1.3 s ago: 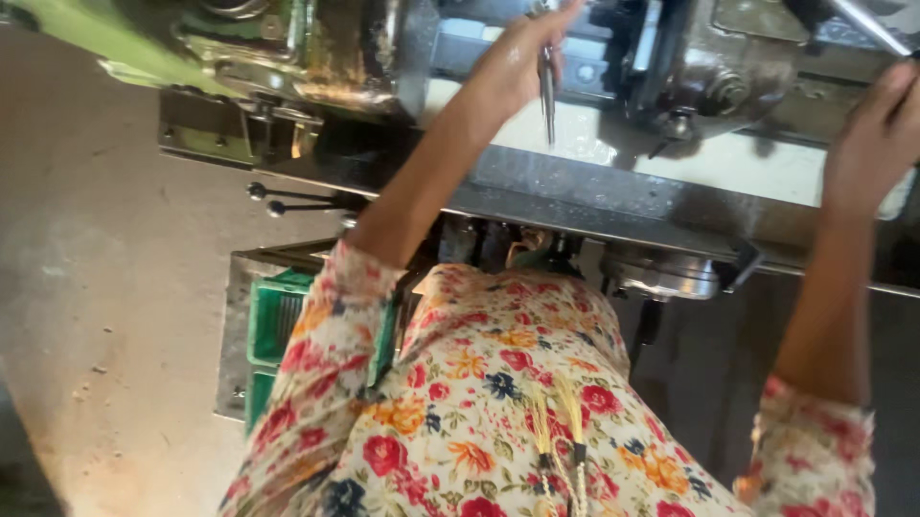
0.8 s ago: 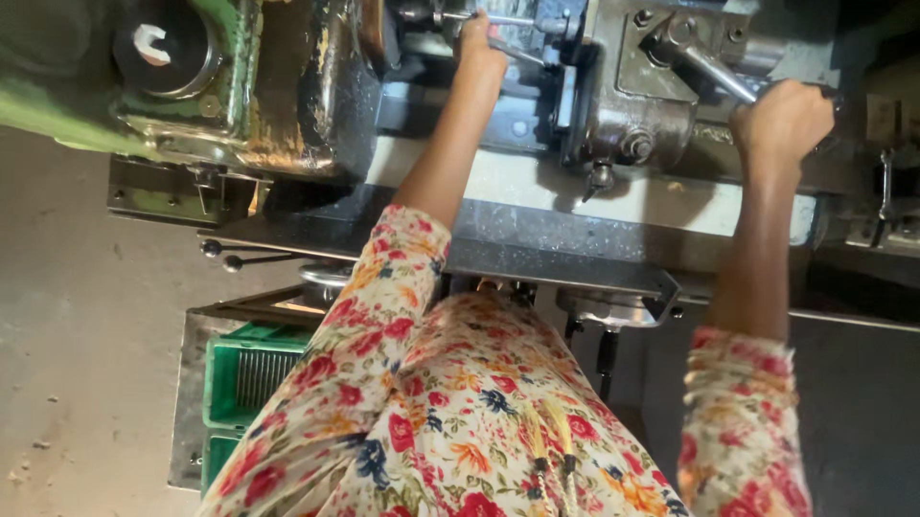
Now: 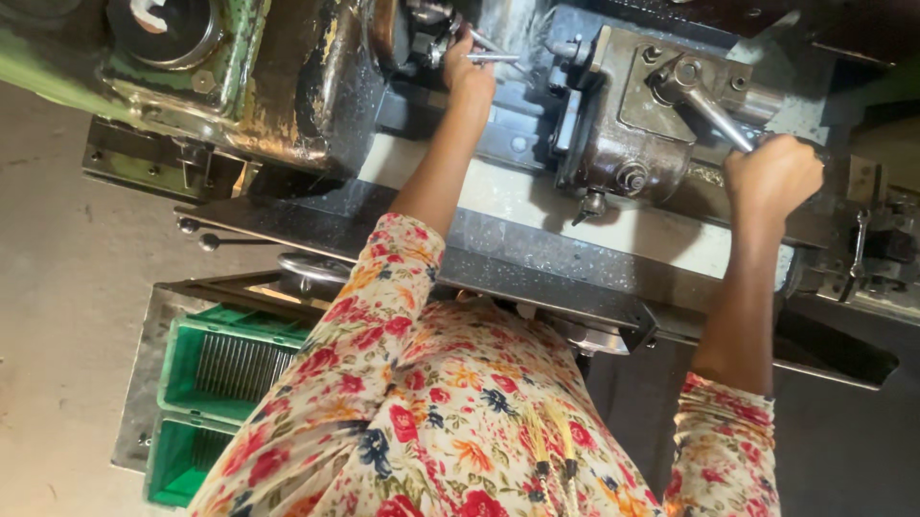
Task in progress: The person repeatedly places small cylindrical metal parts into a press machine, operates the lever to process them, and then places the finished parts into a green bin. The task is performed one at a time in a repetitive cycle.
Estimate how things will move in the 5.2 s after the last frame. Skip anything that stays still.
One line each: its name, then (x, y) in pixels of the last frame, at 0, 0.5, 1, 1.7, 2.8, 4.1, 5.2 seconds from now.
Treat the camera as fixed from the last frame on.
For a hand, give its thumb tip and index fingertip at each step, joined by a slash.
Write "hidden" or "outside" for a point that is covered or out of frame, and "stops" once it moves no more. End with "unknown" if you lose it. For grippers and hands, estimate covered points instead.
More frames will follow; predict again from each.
small steel shaft: (438, 52) (506, 35) (509, 33) hidden hidden hidden hidden
small steel shaft: (489, 57) (495, 45) (495, 42) (414, 62) (325, 300) (268, 373) hidden
left hand: outside (456, 5)/(459, 4) (457, 3)/(461, 1) (437, 62)/(435, 62) (337, 288)/(337, 299) (272, 364)/(261, 349) (268, 438)/(263, 430)
right hand: (750, 155)/(761, 149) (764, 151)/(775, 150) (718, 176)/(737, 180) (748, 351)/(775, 361) (383, 280)/(375, 293) (466, 320)/(477, 318) (469, 333)/(481, 330)

